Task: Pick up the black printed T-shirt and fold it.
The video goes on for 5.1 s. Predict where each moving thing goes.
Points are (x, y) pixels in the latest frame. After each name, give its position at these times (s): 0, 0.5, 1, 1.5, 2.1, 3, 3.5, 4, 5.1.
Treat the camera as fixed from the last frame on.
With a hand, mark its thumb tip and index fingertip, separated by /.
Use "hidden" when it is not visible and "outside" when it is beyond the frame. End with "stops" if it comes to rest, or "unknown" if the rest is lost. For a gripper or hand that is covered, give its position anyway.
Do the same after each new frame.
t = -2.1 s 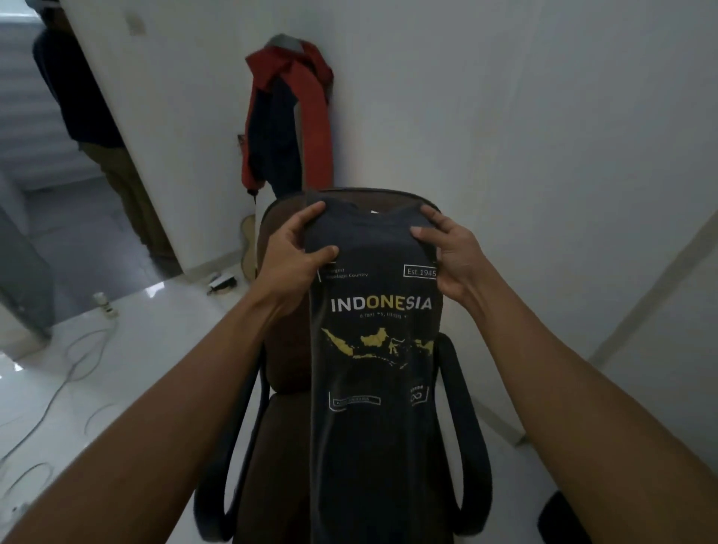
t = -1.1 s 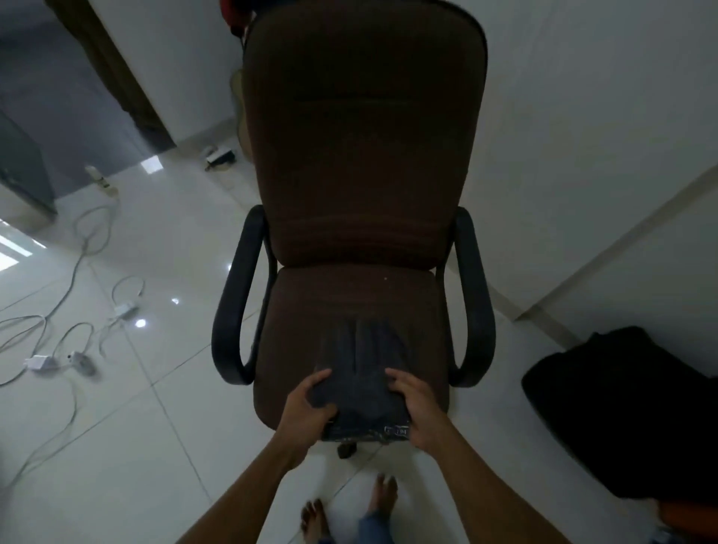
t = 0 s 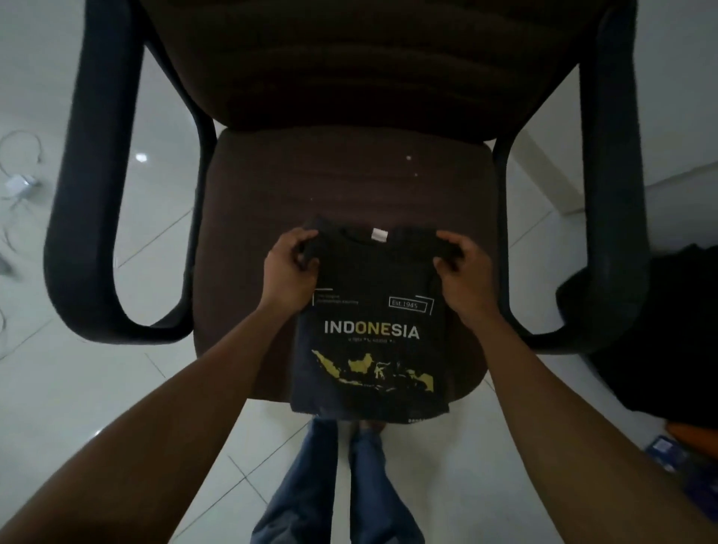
left hand: (312, 265)/(314, 237) (315, 281)/(320, 264) (295, 405)/(316, 400) (320, 345)/(306, 335) (318, 267)/(321, 258) (327, 272)/(321, 242) (314, 379)/(312, 371) (301, 421)/(305, 417) (333, 349)/(334, 321)
right hand: (435, 261)/(436, 235) (438, 255)/(434, 242) (436, 400)/(449, 380) (432, 340)/(441, 318) (433, 267)/(447, 257) (428, 268)/(433, 234) (426, 369)/(446, 346) (439, 404)/(443, 392) (409, 350)/(421, 310)

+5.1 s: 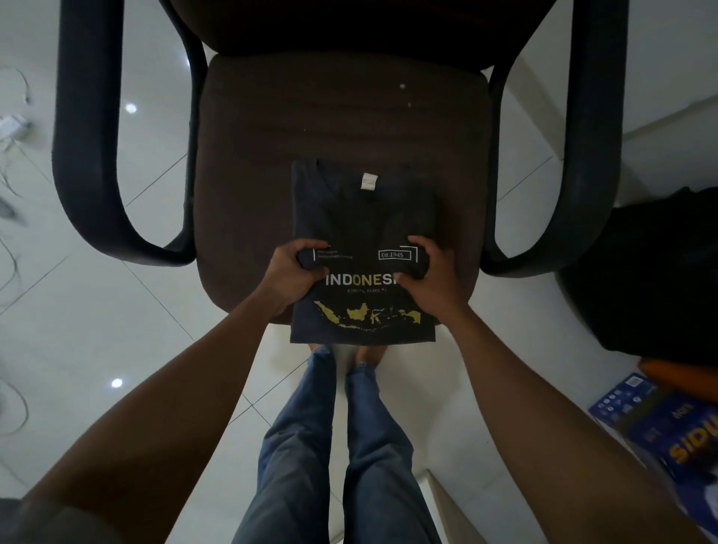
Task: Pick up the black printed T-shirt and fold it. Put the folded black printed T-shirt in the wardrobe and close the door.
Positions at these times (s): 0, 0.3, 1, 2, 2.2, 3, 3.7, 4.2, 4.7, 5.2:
black printed T-shirt: (363, 258) (364, 272) outside hidden hidden hidden hidden hidden hidden hidden
left hand: (327, 271)/(328, 246) (319, 282)/(321, 254) outside unknown
right hand: (397, 274)/(409, 238) (411, 282)/(412, 256) outside unknown

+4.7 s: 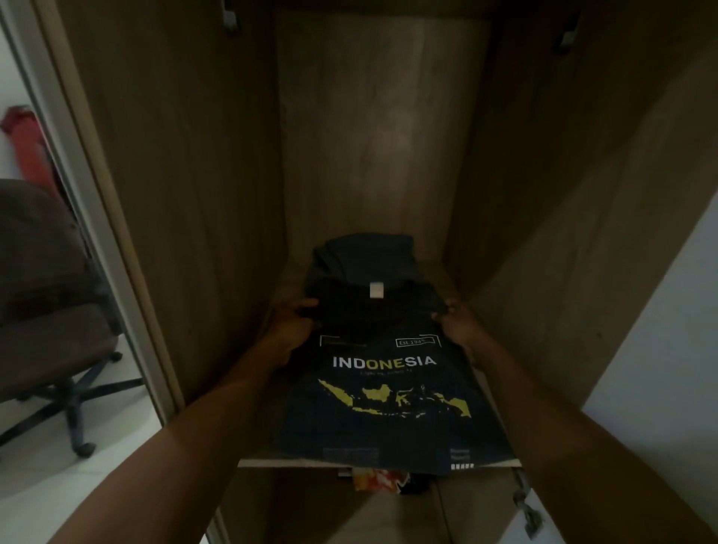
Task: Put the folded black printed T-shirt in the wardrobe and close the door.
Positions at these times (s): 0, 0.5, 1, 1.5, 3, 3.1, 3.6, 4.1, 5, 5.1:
black printed T-shirt: (384, 372) (380, 378) (383, 373) (385, 375) outside outside outside outside hidden hidden
white wardrobe door: (668, 359) (668, 359) (668, 359) (668, 359) (668, 359) (668, 359) (668, 359) outside (407, 121) (406, 119)
left hand: (316, 324)/(316, 302) (380, 391)/(358, 342) (385, 360)/(357, 306) (386, 376)/(362, 313) outside/(406, 507) outside unknown
right hand: (431, 314)/(432, 308) (399, 369)/(413, 339) (378, 333)/(405, 299) (399, 336)/(419, 308) outside/(559, 479) outside unknown

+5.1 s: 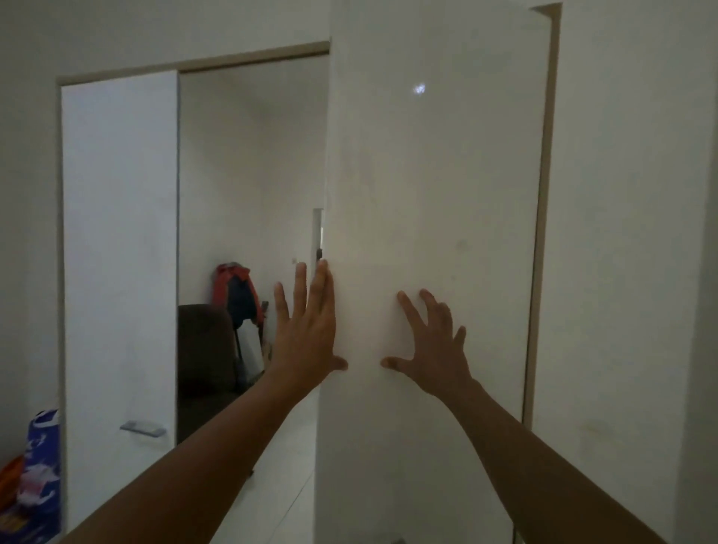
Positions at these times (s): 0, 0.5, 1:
white wardrobe door: (430, 280) (437, 295) (440, 300)
left hand: (354, 368)/(324, 271) (359, 366)/(347, 292) (360, 361)/(349, 291)
right hand: (381, 360)/(405, 291) (406, 378)/(433, 315) (407, 374)/(432, 314)

